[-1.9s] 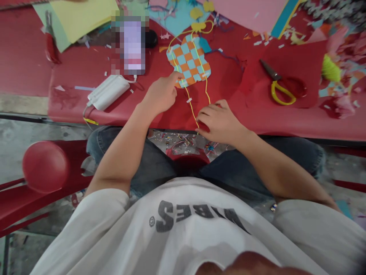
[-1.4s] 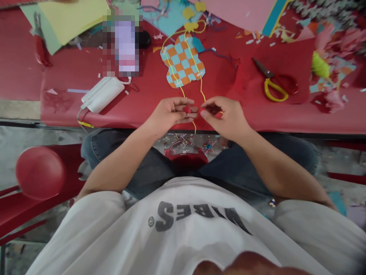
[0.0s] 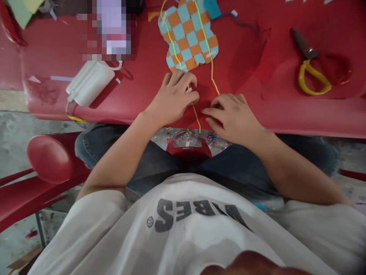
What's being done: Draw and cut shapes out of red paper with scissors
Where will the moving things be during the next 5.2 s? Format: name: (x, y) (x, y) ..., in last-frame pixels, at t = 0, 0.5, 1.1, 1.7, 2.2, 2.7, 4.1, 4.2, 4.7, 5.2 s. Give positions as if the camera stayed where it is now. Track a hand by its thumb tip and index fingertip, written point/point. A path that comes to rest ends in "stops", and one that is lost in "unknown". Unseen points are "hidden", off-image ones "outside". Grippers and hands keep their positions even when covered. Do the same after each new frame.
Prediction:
yellow yarn strand: (191, 95) (191, 88) (195, 80) (196, 85) (191, 94) stops
left hand: (192, 101)/(196, 106) (195, 87)/(201, 86) (192, 76)/(204, 77) (196, 87)/(207, 77) (181, 116)/(191, 109) (186, 130)/(199, 119) (199, 122)/(208, 112) (199, 124)/(210, 116) (203, 129)/(212, 126) (199, 116)/(207, 107)
right hand: (210, 117)/(202, 113) (213, 126)/(200, 118) (209, 125)/(198, 116) unknown

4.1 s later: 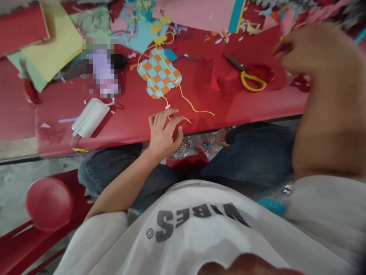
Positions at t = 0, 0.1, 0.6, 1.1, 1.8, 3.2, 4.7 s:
white tape roll: hidden hidden hidden (288, 29) (184, 137) (195, 129) (203, 130)
left hand: (179, 128)/(183, 119) (178, 129)/(183, 120) (183, 132)/(189, 128) (173, 121)/(178, 115) (180, 132)/(186, 117) (189, 146)/(190, 138) (193, 145)/(192, 131)
right hand: (281, 58)/(273, 54) (314, 52)/(305, 55) (283, 74)/(285, 70) (286, 35)/(312, 37) (190, 155)/(181, 138) (207, 106)/(205, 128) (193, 137)/(197, 136)

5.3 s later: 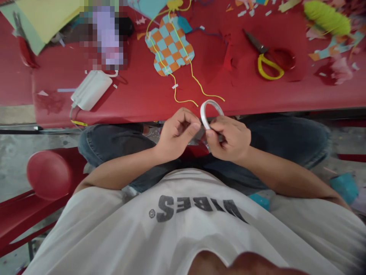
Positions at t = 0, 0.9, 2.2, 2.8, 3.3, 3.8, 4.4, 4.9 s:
yellow yarn strand: (175, 92) (175, 92) (176, 88) (177, 90) (177, 91) (180, 91) (182, 91) (184, 92)
white tape roll: (212, 117) (251, 73) stops
small piece of white tape: hidden (205, 115) (196, 115) (205, 104) (202, 102) (202, 110) (203, 106) (203, 106)
left hand: (202, 124)/(196, 126) (196, 131)/(208, 116) (193, 117)/(196, 106) (193, 118)/(196, 108) (193, 118)/(195, 111) (195, 103)/(195, 103) (185, 100)/(194, 103) (193, 100)/(196, 104)
right hand: (204, 134)/(205, 137) (207, 117)/(204, 118) (198, 126)/(196, 117) (206, 102)/(205, 105) (204, 99)/(205, 101) (202, 112)/(202, 111) (205, 103)/(203, 107) (204, 102)/(206, 106)

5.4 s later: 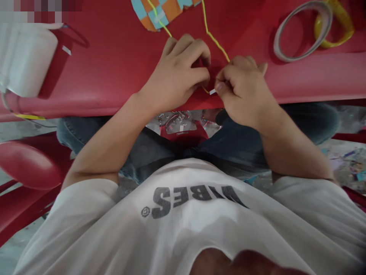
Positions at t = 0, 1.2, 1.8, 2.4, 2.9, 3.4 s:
yellow yarn strand: (186, 66) (187, 67) (185, 73) (185, 79) (185, 79) (183, 77)
small piece of white tape: (213, 92) (206, 94) (207, 93) (204, 93) hidden hidden
left hand: (202, 76)/(202, 88) (192, 81)/(203, 88) (198, 96)/(202, 105) (202, 96)/(210, 96) (204, 96)/(203, 98) (201, 98)/(199, 101)
right hand: (214, 84)/(214, 90) (204, 88)/(208, 92) (206, 91)/(207, 92) (216, 104)/(206, 99) (214, 100)/(206, 96) (211, 99)/(208, 97)

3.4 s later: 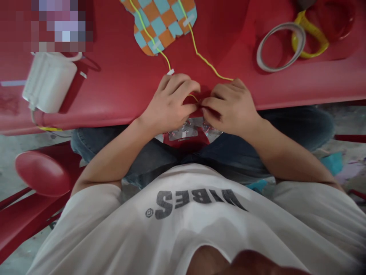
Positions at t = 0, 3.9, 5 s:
yellow yarn strand: (181, 89) (166, 60) (166, 60)
left hand: (195, 108)/(195, 110) (78, 46)/(44, 17) unknown

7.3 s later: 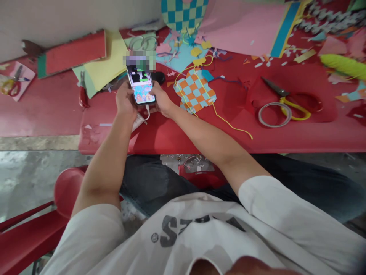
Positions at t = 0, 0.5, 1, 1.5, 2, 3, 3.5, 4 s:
left hand: (130, 80)/(135, 83) (133, 88)/(135, 83) (134, 90)/(135, 85) (136, 94)/(137, 84) (140, 95)/(138, 84) stops
right hand: (142, 86)/(145, 87) (148, 93)/(143, 89) (151, 89)/(143, 95) (144, 92)/(145, 83) (142, 87)/(145, 85) (145, 91)/(145, 85) (143, 88)/(143, 90) (146, 95)/(143, 85)

